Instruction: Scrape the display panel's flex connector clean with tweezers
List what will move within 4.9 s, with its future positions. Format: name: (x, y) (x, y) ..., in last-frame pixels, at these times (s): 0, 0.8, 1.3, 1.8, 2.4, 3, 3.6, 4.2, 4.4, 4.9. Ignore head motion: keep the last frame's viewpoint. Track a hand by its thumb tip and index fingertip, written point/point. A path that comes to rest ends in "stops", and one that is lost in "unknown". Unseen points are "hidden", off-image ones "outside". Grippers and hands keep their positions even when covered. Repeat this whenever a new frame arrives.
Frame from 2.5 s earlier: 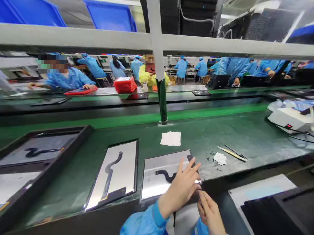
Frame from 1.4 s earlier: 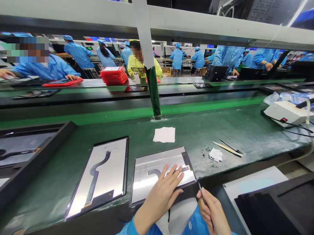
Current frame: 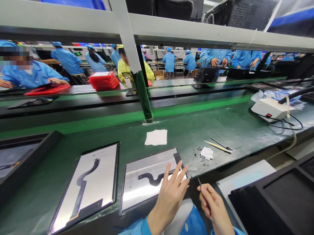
metal tweezers: (201, 185) (196, 187) (192, 188) (190, 187) (191, 186) (190, 184) (189, 188) (191, 186) stops
left hand: (185, 182)/(189, 182) (186, 182)/(189, 185) (182, 178)/(185, 183) (180, 181)/(185, 186) (180, 180)/(184, 184) (182, 179)/(187, 166) (179, 178)/(185, 183) (181, 183)/(185, 186) stops
right hand: (201, 185)/(197, 191) (198, 187)/(193, 194) (194, 189)/(191, 198) (190, 188)/(189, 191) (194, 185)/(189, 191) (193, 184)/(188, 191) (190, 186)/(190, 193) (193, 184)/(189, 192) (192, 185)/(192, 194) (194, 186)/(192, 191)

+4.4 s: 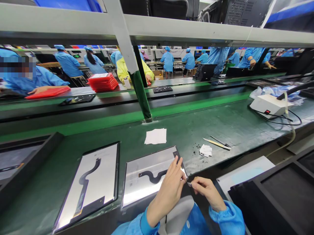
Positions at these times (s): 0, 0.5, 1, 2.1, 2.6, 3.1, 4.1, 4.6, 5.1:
metal tweezers: (191, 183) (192, 182) (190, 187) (189, 188) (188, 191) (189, 190) (190, 186) (190, 184) (193, 184)
left hand: (180, 178)/(185, 183) (181, 179)/(187, 183) (181, 181)/(184, 185) (179, 186)/(186, 176) (173, 185)/(180, 171) (175, 183)/(181, 170) stops
right hand: (191, 182)/(192, 190) (193, 183)/(191, 187) (191, 184)/(189, 192) (190, 190)/(187, 192) (189, 193)/(188, 203) (190, 188)/(188, 198) (191, 184)/(188, 193) (191, 183)/(189, 192) (194, 180)/(190, 189)

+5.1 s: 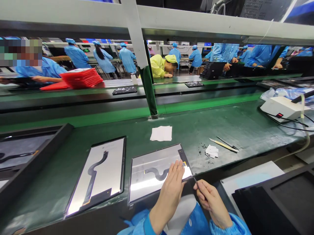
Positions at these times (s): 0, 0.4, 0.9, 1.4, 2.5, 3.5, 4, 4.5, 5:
metal tweezers: (197, 184) (200, 181) (194, 191) (192, 195) (196, 192) (202, 181) (204, 174) (207, 165) (207, 156)
left hand: (180, 179)/(186, 167) (180, 179)/(187, 167) (173, 188)/(184, 178) (170, 190)/(182, 180) (177, 192)/(182, 180) stops
right hand: (199, 180)/(194, 189) (201, 178)/(196, 187) (195, 188)/(195, 198) (194, 192)/(193, 203) (197, 187)/(195, 200) (204, 178)/(200, 188) (206, 170)/(202, 180) (208, 162)/(205, 171) (208, 153)/(203, 160)

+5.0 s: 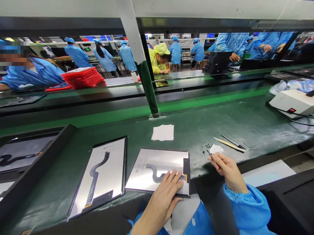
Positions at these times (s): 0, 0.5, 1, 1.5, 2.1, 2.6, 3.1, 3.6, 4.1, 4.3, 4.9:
metal tweezers: (211, 157) (211, 149) (210, 140) (209, 135) (209, 130) (214, 126) (204, 157) (193, 184) (191, 186) (193, 187) (194, 186)
left hand: (179, 195)/(185, 181) (179, 194)/(185, 182) (179, 194)/(185, 181) (179, 195)/(185, 181) (178, 195)/(185, 181) (179, 196)/(185, 181) (186, 172)/(188, 178) (186, 170)/(188, 177) (184, 178)/(187, 183) (188, 172)/(191, 177) (180, 176)/(188, 165)
right hand: (213, 154)/(207, 160) (212, 146)/(206, 152) (211, 139)/(207, 145) (209, 133)/(206, 139) (209, 127)/(206, 133) (215, 123)/(211, 130) (206, 160)/(205, 162) (195, 184)/(194, 192) (195, 183)/(190, 190) (194, 187)/(192, 193) (197, 184)/(192, 194)

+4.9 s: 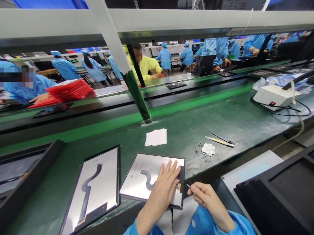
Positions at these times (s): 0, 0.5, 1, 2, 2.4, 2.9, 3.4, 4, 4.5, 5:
display panel with flex cable: (155, 178) (155, 178) (155, 178) (155, 177) (154, 177) (154, 179) (155, 180) (155, 181) (157, 182) (157, 185)
metal tweezers: (189, 187) (194, 178) (199, 163) (204, 141) (205, 140) (192, 168) (188, 184) (189, 187) (191, 195) (188, 209)
left hand: (175, 179)/(182, 166) (176, 180)/(182, 166) (176, 179)/(182, 166) (176, 180)/(182, 167) (176, 179)/(182, 167) (179, 173)/(183, 180) (179, 170)/(181, 175) (185, 179)/(183, 167) (177, 201)/(185, 178) (169, 207)/(182, 186)
right hand: (191, 183)/(188, 195) (195, 174)/(193, 186) (200, 161)/(198, 170) (205, 138)/(202, 146) (205, 139)/(203, 147) (194, 169)/(193, 175) (187, 183)/(189, 189) (188, 186)/(188, 194) (192, 196)/(189, 204) (189, 204)/(185, 214)

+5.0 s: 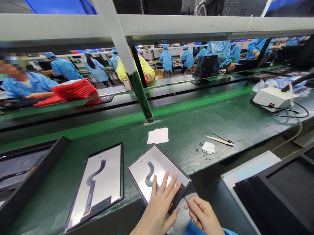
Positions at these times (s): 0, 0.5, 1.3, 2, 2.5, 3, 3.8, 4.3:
metal tweezers: (188, 204) (197, 194) (214, 178) (198, 180) (183, 133) (183, 138) (186, 141) (148, 127)
cream-colored pointed stick tool: (220, 140) (220, 140) (220, 140) (220, 140) (214, 138) (201, 145) hidden hidden
left hand: (169, 202)/(182, 182) (169, 202)/(182, 182) (168, 202)/(182, 181) (197, 175)/(198, 180) (186, 138)/(188, 141) (187, 139)/(188, 139) (190, 142)/(190, 143) (159, 127)/(158, 129)
right hand: (189, 199)/(185, 209) (198, 189)/(194, 201) (213, 173)/(208, 181) (199, 179)/(200, 184) (215, 134)/(211, 137) (206, 144)/(201, 145) (192, 146)/(188, 145) (204, 145)/(200, 148)

